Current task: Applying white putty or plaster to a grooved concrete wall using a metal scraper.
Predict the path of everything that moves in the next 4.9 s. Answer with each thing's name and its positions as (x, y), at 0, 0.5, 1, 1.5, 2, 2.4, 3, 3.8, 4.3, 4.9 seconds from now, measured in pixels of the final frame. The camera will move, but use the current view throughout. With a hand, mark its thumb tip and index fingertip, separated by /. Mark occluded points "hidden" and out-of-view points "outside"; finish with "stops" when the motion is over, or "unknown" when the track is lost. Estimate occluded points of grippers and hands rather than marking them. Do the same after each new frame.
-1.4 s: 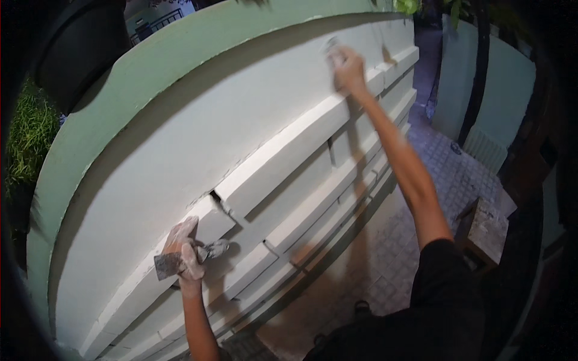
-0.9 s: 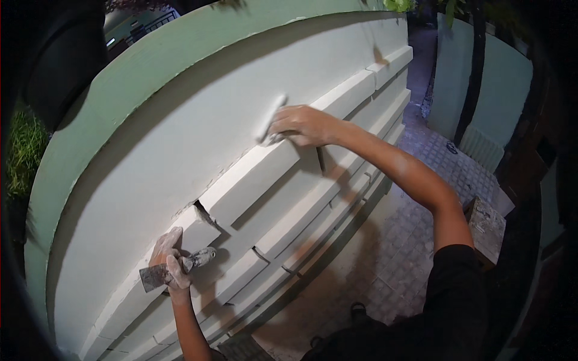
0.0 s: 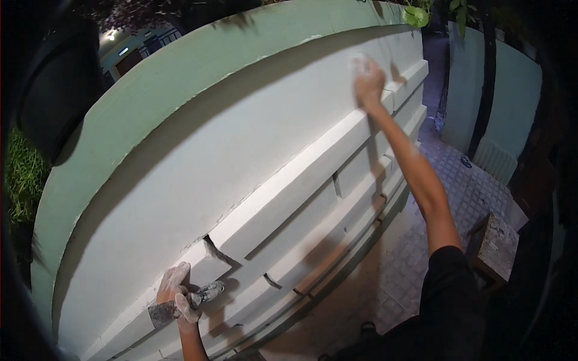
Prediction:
metal putty scraper: (185, 302) (183, 301) (192, 299) (251, 268) (297, 206) (333, 150) (338, 162) (338, 162) (336, 163) (330, 166)
white folded sandpaper: (360, 66) (378, 58) (432, 283) (449, 268) (443, 190) (403, 51) (349, 63) (364, 53) (393, 54) (350, 65)
left hand: (182, 291)/(188, 274) (176, 292)/(181, 269) (180, 291)/(190, 274) (252, 250)/(261, 234) (300, 185)/(296, 169) (337, 133)/(335, 130) (341, 146)/(337, 152) (343, 142)/(337, 151) (337, 148)/(332, 156) (331, 149)/(329, 162)
right hand: (353, 64)/(355, 59) (383, 53)/(385, 54) (428, 286)/(432, 283) (451, 250)/(450, 249) (439, 185)/(440, 188) (403, 54)/(402, 54) (370, 53)/(371, 37) (363, 69)/(358, 49) (367, 64)/(363, 57) (349, 81)/(340, 60)

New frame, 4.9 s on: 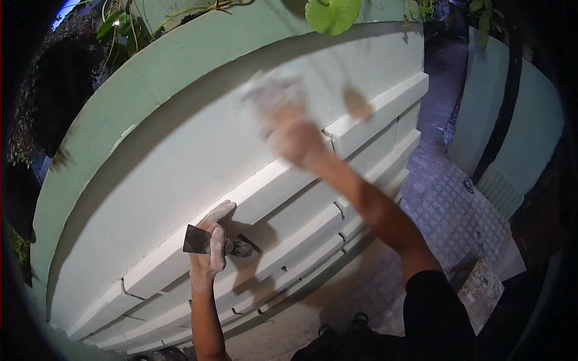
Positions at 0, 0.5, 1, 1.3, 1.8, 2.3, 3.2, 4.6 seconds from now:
metal putty scraper: (216, 244) (217, 241) (219, 242) (219, 243) (222, 239) (269, 200) (260, 211) (263, 215)
white folded sandpaper: (274, 99) (329, 66) (356, 57) (358, 56) (308, 77) (366, 54) (381, 49) (411, 38)
left hand: (216, 227)/(224, 233) (218, 224)/(227, 224) (219, 226)/(225, 226) (221, 227)/(225, 230) (227, 222)/(238, 203) (275, 197)/(283, 172) (266, 202)/(274, 178) (266, 206)/(272, 184)
right hand: (270, 123)/(256, 95) (331, 86)/(328, 60) (356, 76)/(349, 55) (345, 77)/(346, 59) (307, 106)/(298, 86) (334, 70)/(331, 58) (352, 80)/(351, 69) (402, 45)/(405, 41)

